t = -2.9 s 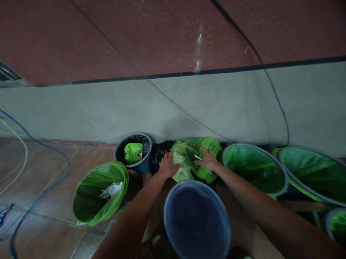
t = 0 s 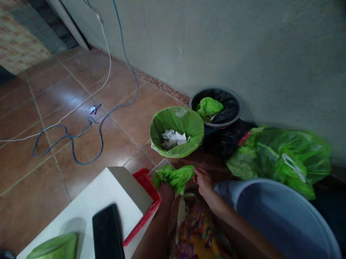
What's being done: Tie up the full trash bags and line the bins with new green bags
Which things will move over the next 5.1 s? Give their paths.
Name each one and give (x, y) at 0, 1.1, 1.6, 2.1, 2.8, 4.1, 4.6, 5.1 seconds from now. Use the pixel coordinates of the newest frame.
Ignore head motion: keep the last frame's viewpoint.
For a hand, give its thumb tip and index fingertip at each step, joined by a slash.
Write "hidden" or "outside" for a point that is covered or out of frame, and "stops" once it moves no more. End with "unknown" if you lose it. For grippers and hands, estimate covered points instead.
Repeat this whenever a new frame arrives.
bunch of spare green bags: (164, 178) (173, 174) (169, 177) (171, 183) stops
left hand: (168, 188)/(169, 187) (176, 180)/(169, 176) (175, 185)/(176, 185) unknown

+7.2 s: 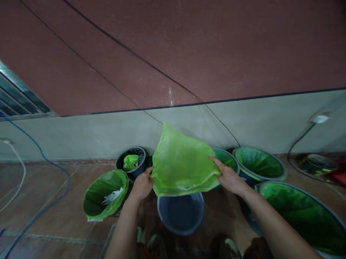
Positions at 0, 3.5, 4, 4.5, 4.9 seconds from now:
new green bin liner: (183, 165) (175, 206) (175, 208) (178, 206) (175, 207)
left hand: (152, 178)/(155, 167) (156, 209)/(156, 204) (156, 212)/(155, 207) (161, 212)/(160, 208) (158, 213)/(158, 209)

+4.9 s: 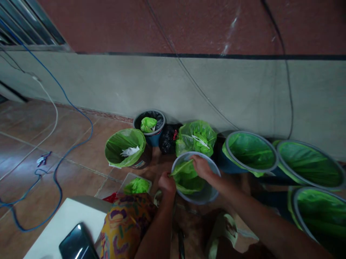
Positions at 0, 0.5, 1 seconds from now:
new green bin liner: (189, 177) (192, 178) (197, 176)
left hand: (170, 177)/(170, 174) (182, 164)/(184, 159) (174, 166)/(175, 160)
right hand: (195, 161)/(189, 160) (196, 167)/(190, 160) (214, 158)/(211, 159)

